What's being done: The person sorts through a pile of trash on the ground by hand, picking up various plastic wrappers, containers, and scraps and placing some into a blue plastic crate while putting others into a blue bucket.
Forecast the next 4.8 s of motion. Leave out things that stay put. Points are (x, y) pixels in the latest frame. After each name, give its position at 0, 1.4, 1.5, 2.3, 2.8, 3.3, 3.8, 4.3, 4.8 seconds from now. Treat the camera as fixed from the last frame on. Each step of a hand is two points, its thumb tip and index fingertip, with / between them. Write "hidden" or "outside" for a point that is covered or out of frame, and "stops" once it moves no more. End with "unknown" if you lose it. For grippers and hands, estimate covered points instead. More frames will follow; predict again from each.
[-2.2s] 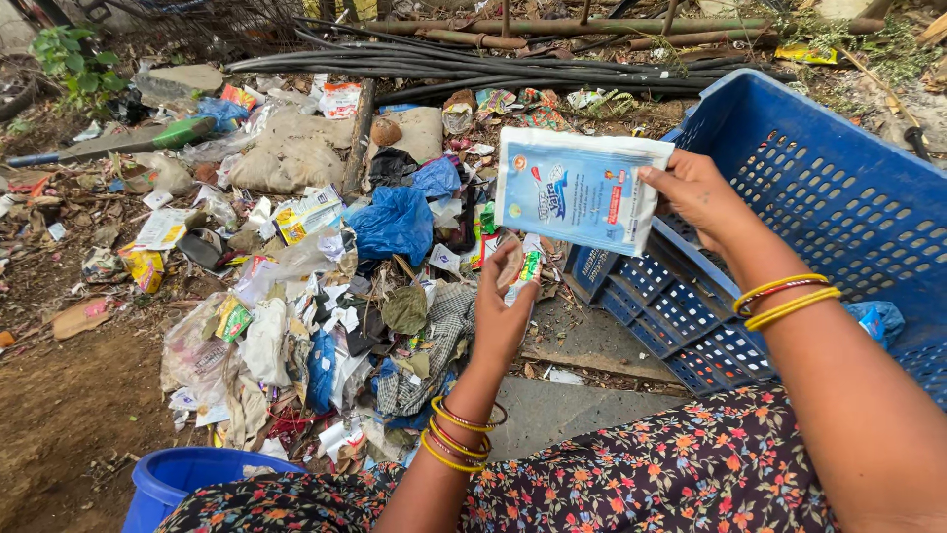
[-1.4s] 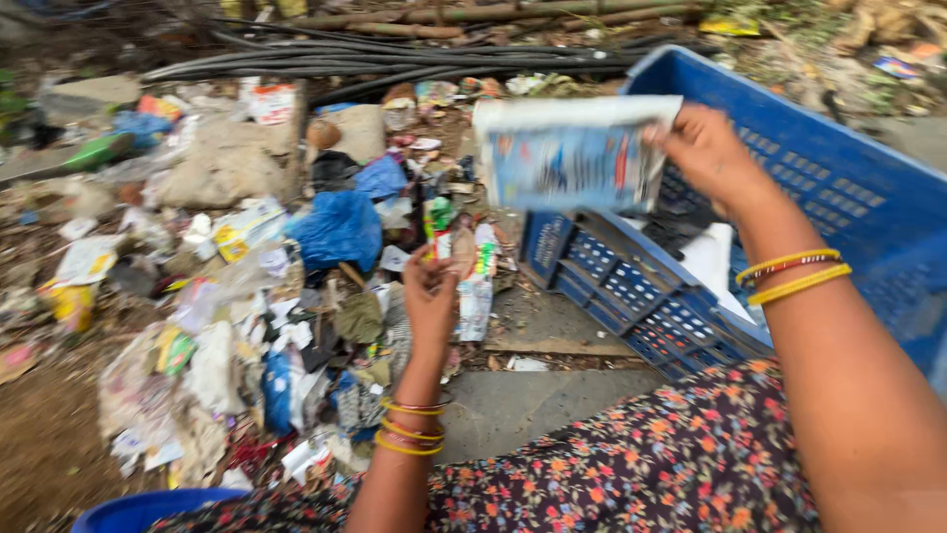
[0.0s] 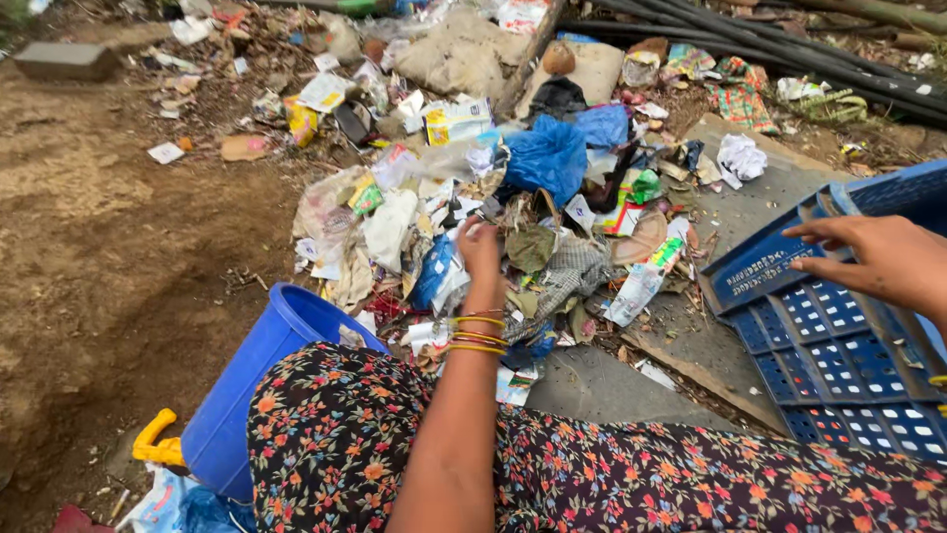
white pouch with purple print: (431, 240) (451, 249) (451, 249) (493, 246) (571, 208) (702, 245) (758, 252) outside outside
flat blue plastic sheet: (435, 272) (429, 255) (428, 255) (451, 220) (553, 262) (683, 225) (714, 241) (688, 237) (692, 239)
left hand: (491, 226)/(477, 220) (467, 274)/(448, 254) (465, 275)/(445, 255) (462, 232)/(455, 229) (532, 190)/(530, 188) (626, 243)/(629, 232) (672, 274)/(670, 235) (638, 243)/(647, 215) (654, 240)/(667, 210)
right hand: (794, 268)/(791, 232) (791, 281)/(785, 247) (791, 281)/(784, 248) (798, 273)/(799, 239) (781, 284)/(776, 249) (719, 249)/(723, 215) (739, 233)/(735, 202) outside outside

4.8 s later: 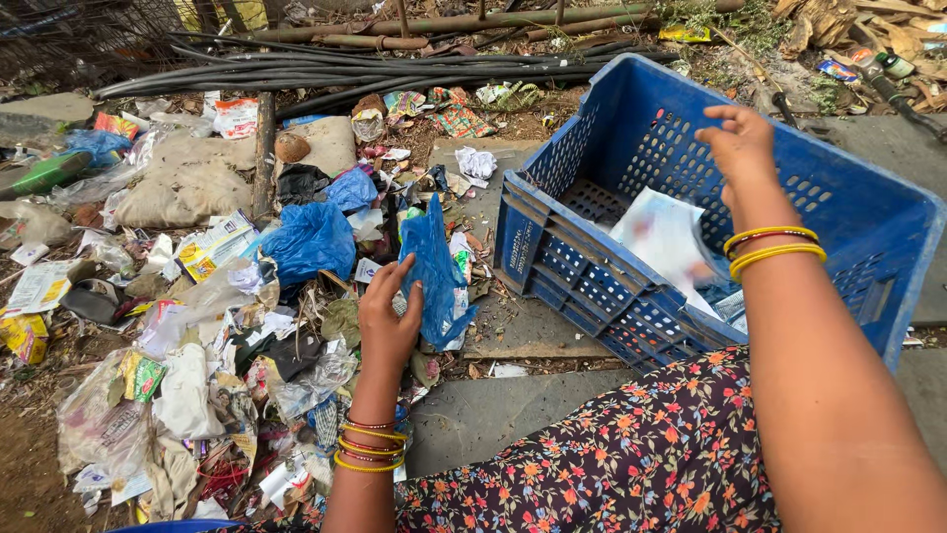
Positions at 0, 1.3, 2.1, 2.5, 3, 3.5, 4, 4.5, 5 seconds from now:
flat blue plastic sheet: (432, 275) (479, 271) (704, 150) (674, 240) stops
large blue plastic bag: (311, 243) (311, 243) (311, 243) (311, 243) (311, 243) (311, 243) (315, 235) (349, 205) (427, 249)
left hand: (416, 284)/(411, 255) (448, 300)/(454, 273) (349, 283)/(344, 258) (260, 294)/(246, 276) (267, 304)/(252, 289) (358, 290)/(341, 275) (333, 260)/(312, 258) (323, 214)/(325, 213) (444, 269)/(445, 246)
right hand: (695, 134)/(706, 113) (521, 232)/(512, 217) (721, 135)/(733, 122) (623, 173)/(631, 144) (516, 274)/(507, 257) (506, 335)/(487, 310) (529, 310)/(508, 286) (526, 284)/(509, 260) (479, 287)/(444, 217)

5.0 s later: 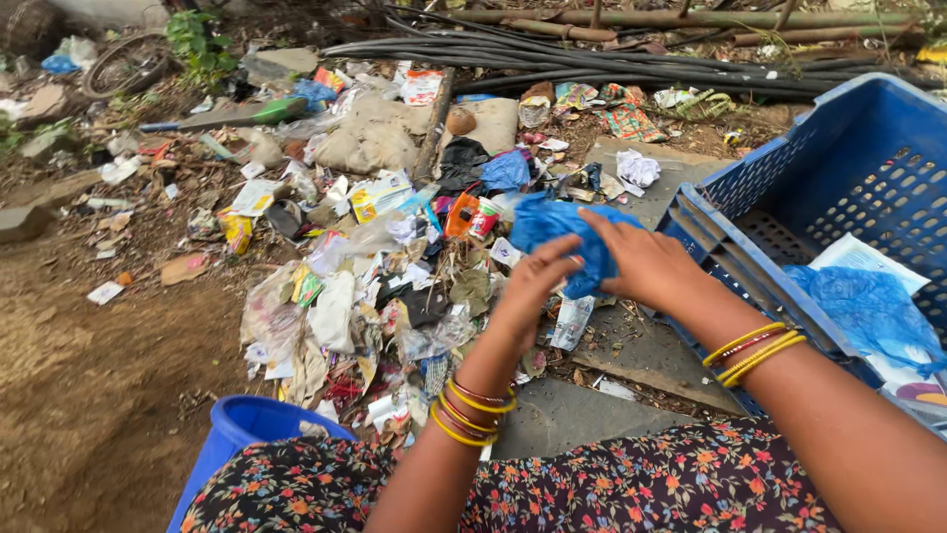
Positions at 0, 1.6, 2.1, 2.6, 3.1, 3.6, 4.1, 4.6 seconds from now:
large blue plastic bag: (567, 240) (766, 231) stops
checkered cloth: (502, 312) (502, 312) (502, 312) (502, 312) (500, 312) (518, 263) (570, 279) (708, 140)
left hand: (574, 263)/(579, 241) (379, 219)/(369, 195) (424, 267)/(408, 254) (480, 359)/(480, 356) (463, 333)/(462, 330) (523, 263)/(512, 260) (590, 296)/(574, 279) (532, 258)/(512, 233)
right hand: (603, 290)/(586, 213) (828, 163)/(844, 136) (663, 232)/(660, 214) (647, 256)/(644, 238) (650, 261)/(644, 244) (605, 282)/(595, 249) (595, 294)/(588, 283) (760, 143)/(750, 131)

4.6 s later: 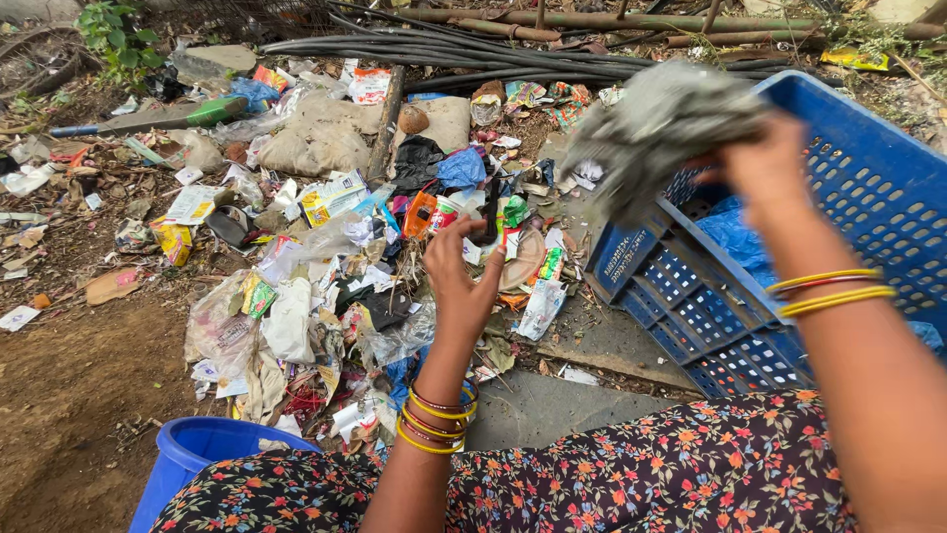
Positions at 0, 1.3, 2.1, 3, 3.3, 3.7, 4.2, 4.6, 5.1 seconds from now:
checkered cloth: (663, 130) (763, 238) stops
clear plastic pouch: (397, 335) hidden (408, 333) (447, 291) (512, 275) (531, 279) (614, 176) (806, 160) hidden
left hand: (502, 251)/(480, 226) (411, 249)/(371, 230) (413, 359)/(369, 349) (423, 279)/(421, 276) (486, 268)/(486, 258) (516, 269)/(514, 249) (486, 266)/(480, 240) (489, 250)/(484, 227) (470, 244)/(463, 222)
right hand: (711, 132)/(701, 120) (574, 253)/(566, 225) (592, 320)/(570, 291) (573, 300)/(557, 279) (542, 297)/(543, 260) (560, 263)/(558, 256) (668, 165)/(676, 159) (856, 168)/(865, 167) (811, 171)/(822, 162)

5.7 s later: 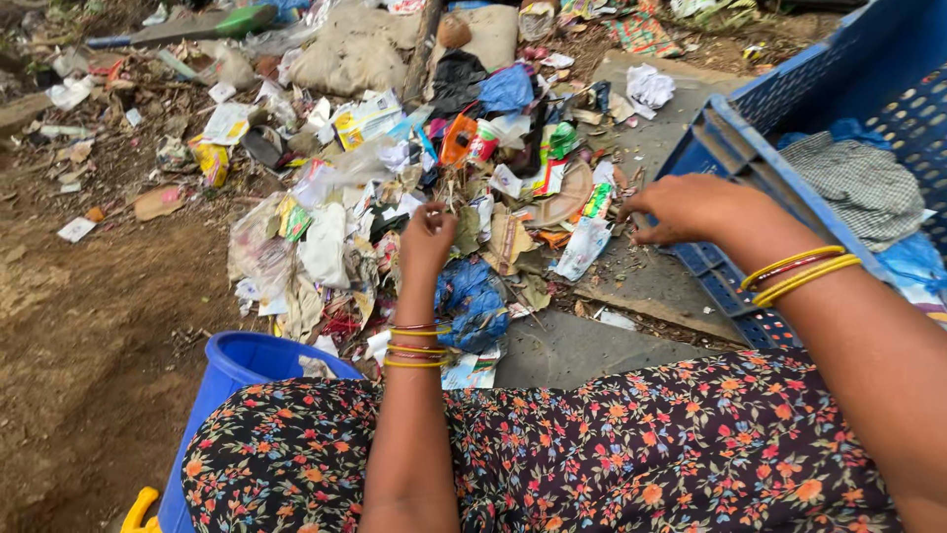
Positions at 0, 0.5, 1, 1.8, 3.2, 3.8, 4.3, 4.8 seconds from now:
crumpled blue plastic bag: (471, 303) (464, 302) (449, 294) (450, 290) (527, 197) (542, 201) (625, 102) outside
left hand: (452, 218)/(440, 210) (476, 288)/(473, 286) (494, 302)/(460, 275) (461, 288)/(461, 285) (512, 201)/(510, 193) (515, 210)/(502, 184) (501, 202)/(488, 182) (510, 192)/(501, 171)
right hand: (634, 246)/(622, 217) (659, 238)/(647, 209) (674, 248)/(660, 221) (672, 256)/(659, 229) (605, 238)/(606, 210) (592, 198)/(589, 182) (668, 111)/(668, 104) outside

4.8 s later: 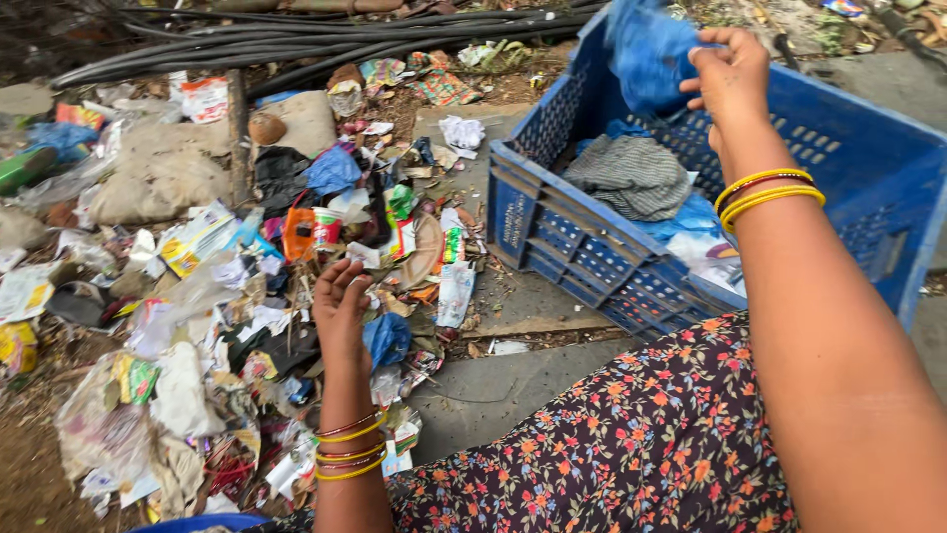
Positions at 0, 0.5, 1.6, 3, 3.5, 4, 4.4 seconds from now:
crumpled blue plastic bag: (651, 56) (683, 195) stops
small blue plastic bag: (386, 339) (386, 339) (386, 339) (444, 256) (454, 246) (551, 106) (665, 105)
left hand: (361, 279)/(347, 262) (338, 283)/(324, 266) (370, 370)/(362, 361) (432, 279)/(425, 255) (432, 278)/(411, 245) (317, 275)/(283, 253) (276, 282)/(245, 266)
right hand: (690, 52)/(692, 41) (596, 127)/(616, 120) (521, 253)/(507, 238) (471, 273)/(453, 239) (479, 235)/(475, 221) (605, 94)/(603, 79) (658, 90)/(665, 73)

